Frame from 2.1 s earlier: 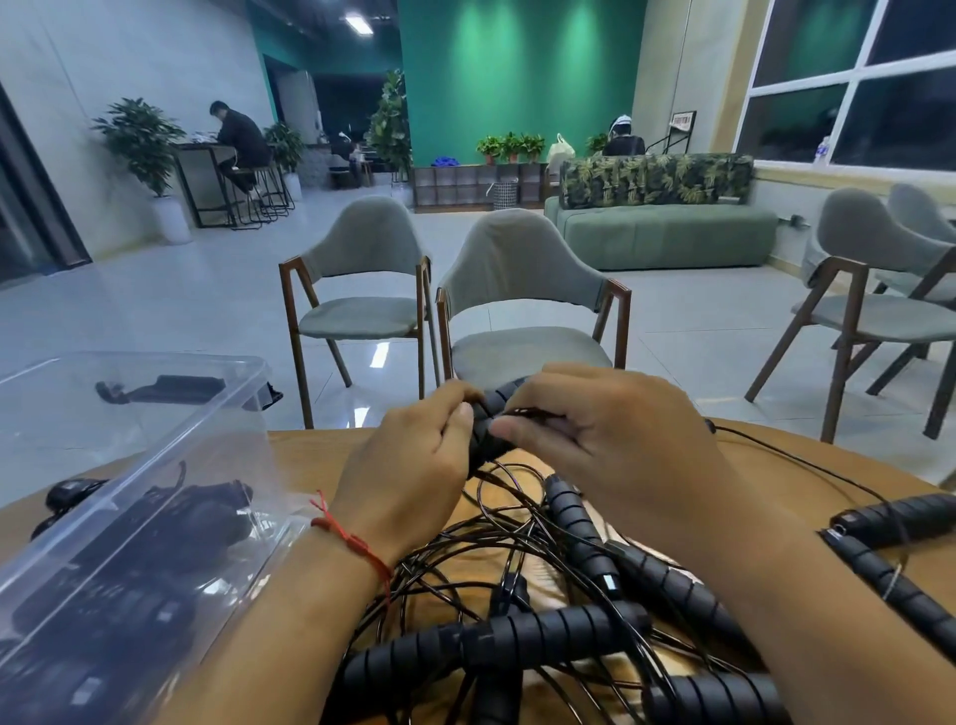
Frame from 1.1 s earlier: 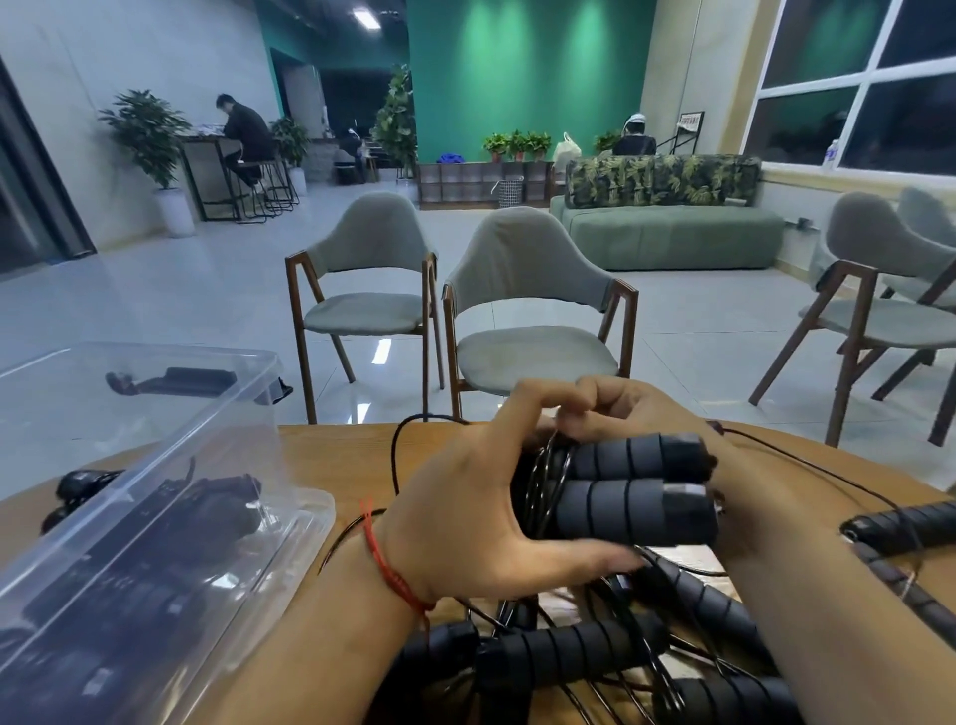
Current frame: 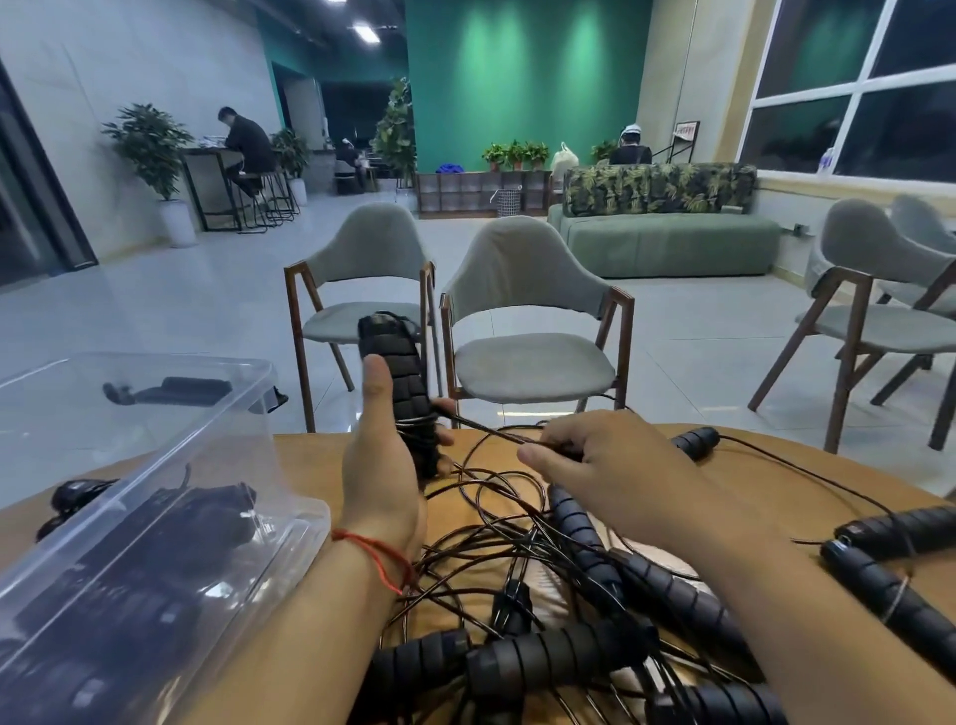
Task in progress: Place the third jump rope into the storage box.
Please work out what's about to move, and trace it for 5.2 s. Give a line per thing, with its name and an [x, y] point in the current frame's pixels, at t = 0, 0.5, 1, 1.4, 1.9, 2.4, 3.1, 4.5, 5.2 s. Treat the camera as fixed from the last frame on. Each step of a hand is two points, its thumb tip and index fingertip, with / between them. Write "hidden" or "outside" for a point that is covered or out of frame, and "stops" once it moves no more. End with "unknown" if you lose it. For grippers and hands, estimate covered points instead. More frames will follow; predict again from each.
black jump rope with foam handles: [400, 392] [393, 382] [492, 408] [564, 462] [586, 492] [500, 394] [420, 368] [601, 521] [449, 378]
left hand: [372, 360]/[423, 374] [418, 373]/[397, 395] [516, 433]/[493, 366] [605, 491]/[566, 408] [575, 502]/[570, 396] [448, 379]/[519, 405] [408, 352]/[429, 380] [604, 542]/[616, 438] [421, 329]/[487, 353]
right hand: [519, 445]/[550, 482] [524, 430]/[546, 462] [550, 389]/[554, 426] [560, 367]/[564, 410] [581, 386]/[583, 409] [533, 389]/[532, 429] [515, 445]/[528, 456] [585, 457]/[636, 449] [573, 433]/[506, 417]

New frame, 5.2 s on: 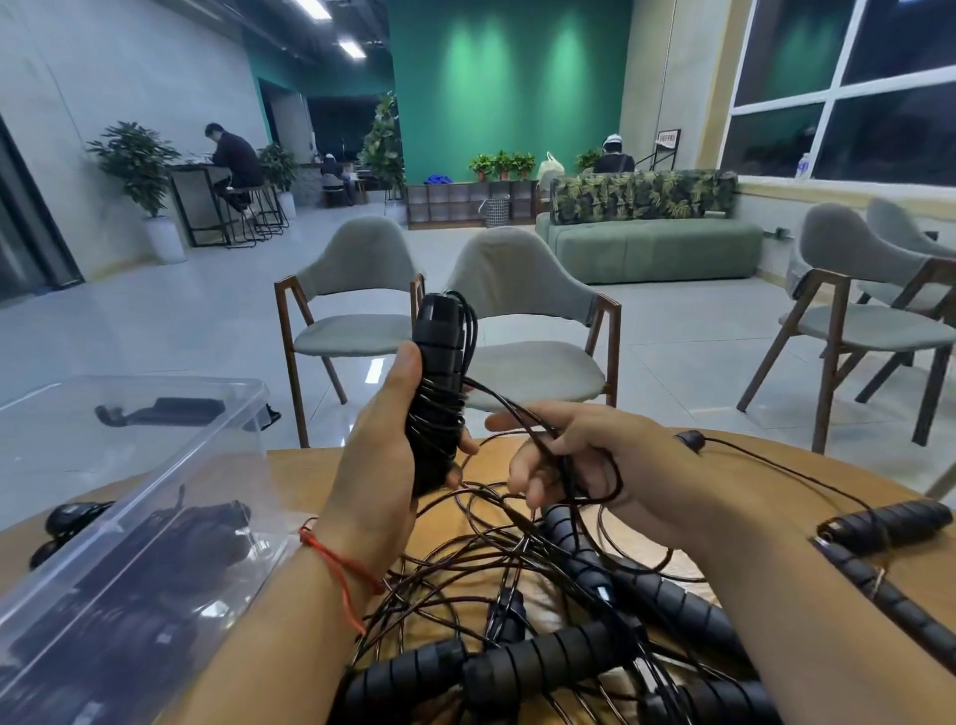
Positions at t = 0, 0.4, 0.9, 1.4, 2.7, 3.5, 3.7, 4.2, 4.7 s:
black jump rope with foam handles: [438, 392] [364, 336] [340, 203] [367, 229] [157, 215] [351, 114] [444, 170] [481, 321] [471, 390]
left hand: [408, 346]/[473, 368] [311, 297]/[390, 288] [284, 114]/[376, 167] [347, 131]/[389, 205] [130, 134]/[184, 216] [319, 10]/[367, 103] [426, 85]/[462, 149] [482, 308]/[484, 327] [489, 398]/[463, 366]
right hand: [559, 441]/[494, 428] [519, 459]/[502, 434] [554, 419]/[546, 397] [599, 381]/[604, 350] [631, 365]/[626, 368] [573, 357]/[562, 327] [541, 365]/[539, 302] [570, 352]/[541, 373] [525, 416]/[533, 432]

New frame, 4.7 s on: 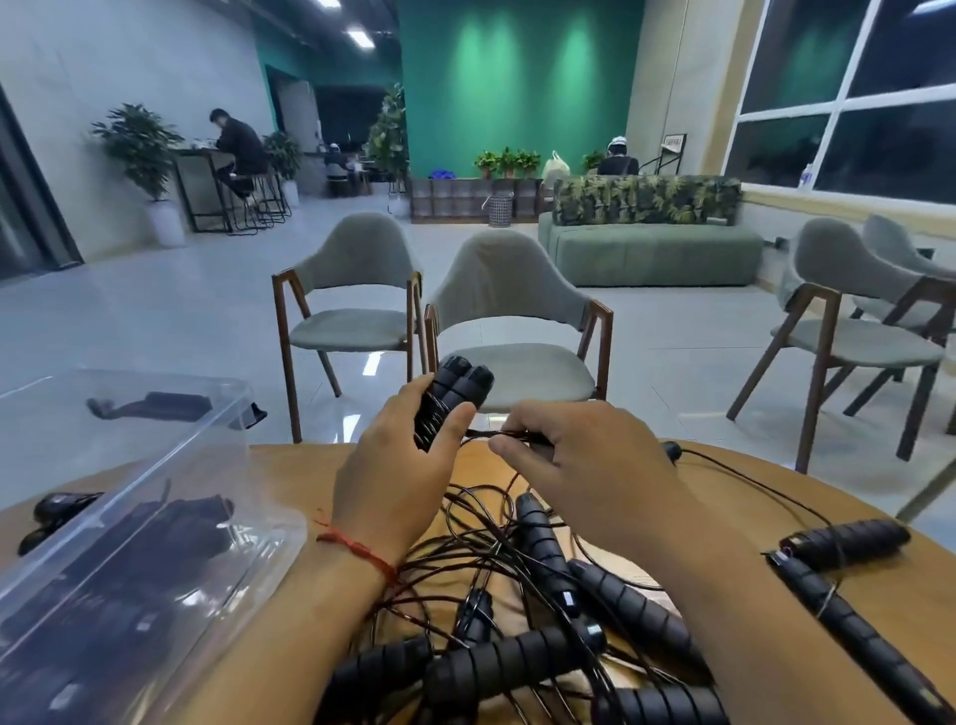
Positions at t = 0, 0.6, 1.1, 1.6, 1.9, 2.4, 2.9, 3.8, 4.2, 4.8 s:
black jump rope with foam handles: [448, 401] [500, 494] [511, 496] [444, 397] [385, 374] [427, 403] [428, 416] [471, 510] [478, 463] [391, 394]
left hand: [466, 408]/[444, 376] [526, 536]/[523, 448] [524, 533]/[525, 404] [464, 415]/[449, 367] [418, 400]/[377, 341] [449, 432]/[413, 353] [445, 459]/[414, 394] [493, 560]/[512, 448] [502, 507]/[501, 412] [399, 380]/[410, 392]
right hand: [496, 430]/[505, 444] [501, 448]/[511, 456] [510, 429]/[521, 455] [486, 421]/[472, 419] [475, 430]/[449, 440] [456, 456]/[463, 504] [439, 479]/[450, 529] [498, 452]/[500, 453] [496, 437]/[483, 435] [506, 415]/[469, 377]

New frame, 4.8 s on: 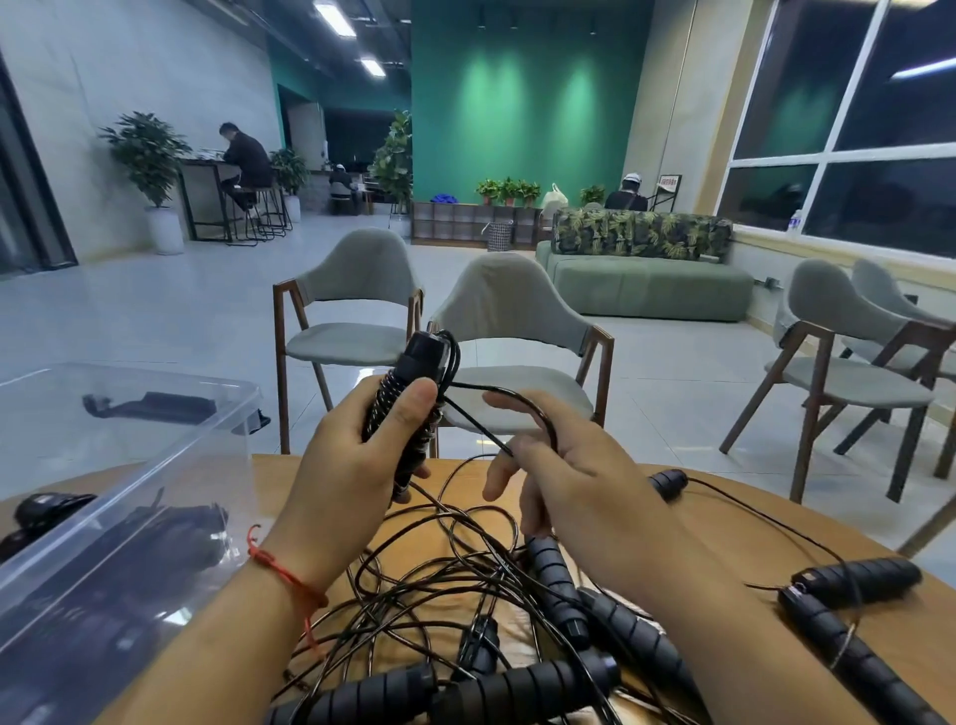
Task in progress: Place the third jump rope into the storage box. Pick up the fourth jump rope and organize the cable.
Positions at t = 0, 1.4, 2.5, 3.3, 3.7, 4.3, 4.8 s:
black jump rope with foam handles: [411, 401] [440, 423] [497, 354] hidden outside [23, 451] [91, 474]
left hand: [422, 386]/[428, 401] [500, 445]/[411, 419] [488, 371]/[467, 325] outside outside outside/[82, 510] outside/[60, 527]
right hand: [528, 429]/[491, 387] [446, 528]/[488, 377] [475, 397]/[524, 304] outside outside [91, 472]/[84, 407] [106, 507]/[86, 435]

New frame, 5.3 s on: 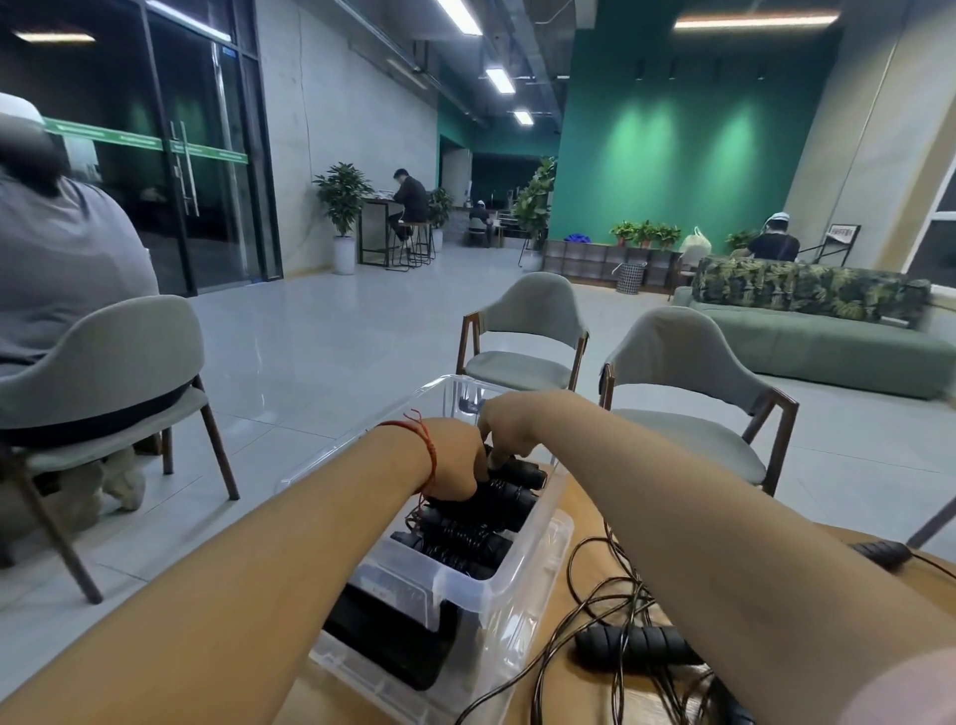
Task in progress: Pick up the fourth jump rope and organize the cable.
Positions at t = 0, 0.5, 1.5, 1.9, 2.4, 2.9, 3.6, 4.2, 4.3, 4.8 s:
black jump rope with foam handles: [796, 599] [796, 599] [796, 599] [796, 599] [800, 598] [799, 460] [858, 338] [883, 390] [894, 390] [910, 386]
left hand: [462, 479]/[478, 477] [455, 482]/[486, 478] [593, 428]/[598, 430] [720, 521]/[712, 515] [733, 542]/[720, 525] [780, 379]/[758, 399] outside/[951, 180] outside outside [954, 424]/[929, 453]
right hand: [492, 464]/[482, 441] [508, 445]/[485, 436] [647, 434]/[624, 405] [805, 521]/[781, 503] [840, 584]/[815, 570] [851, 440]/[842, 465] [930, 314]/outside [899, 333]/[878, 372] [952, 286]/[928, 333] outside

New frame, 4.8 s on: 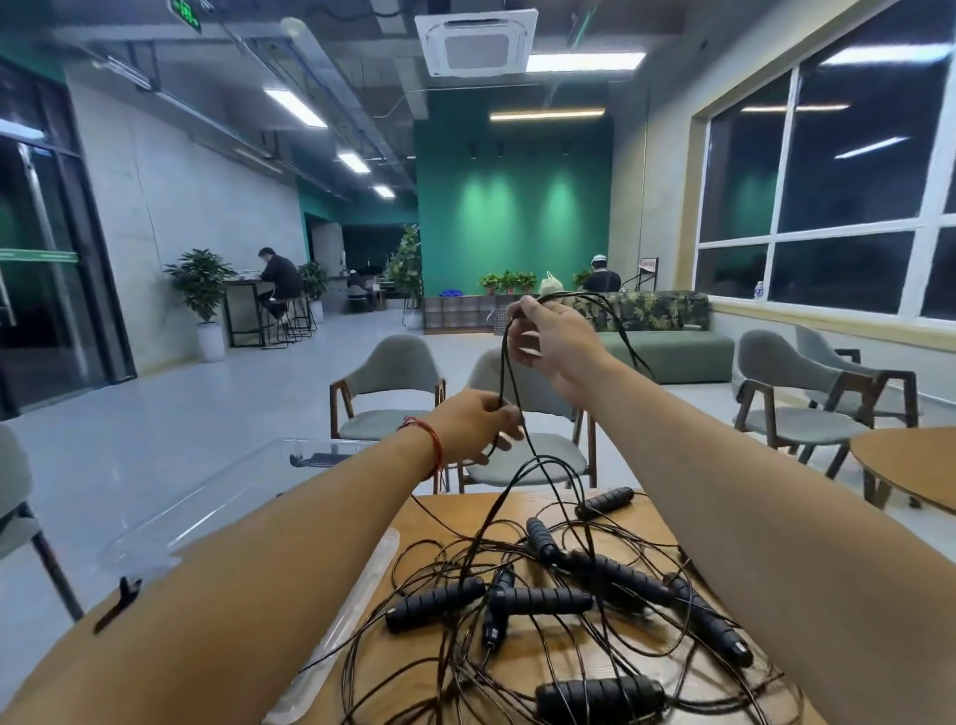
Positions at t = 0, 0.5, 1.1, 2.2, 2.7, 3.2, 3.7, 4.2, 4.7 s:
black jump rope with foam handles: [511, 389] [502, 391] [511, 418] [509, 419] [513, 390] [492, 391] [499, 452] [496, 432] [496, 412]
left hand: [519, 406]/[521, 424] [513, 397]/[520, 419] [484, 306]/[484, 332] [492, 342]/[497, 356] [535, 409]/[540, 435] [487, 308]/[495, 325] [487, 457]/[498, 467] [515, 457]/[498, 434] [521, 419]/[518, 421]
right hand: [525, 303]/[510, 316] [506, 315]/[495, 327] [478, 369]/[480, 398] [489, 351]/[479, 380] [510, 283]/[497, 307] [476, 414]/[470, 428] [497, 389]/[490, 406] [513, 333]/[497, 350] [534, 256]/[513, 271]

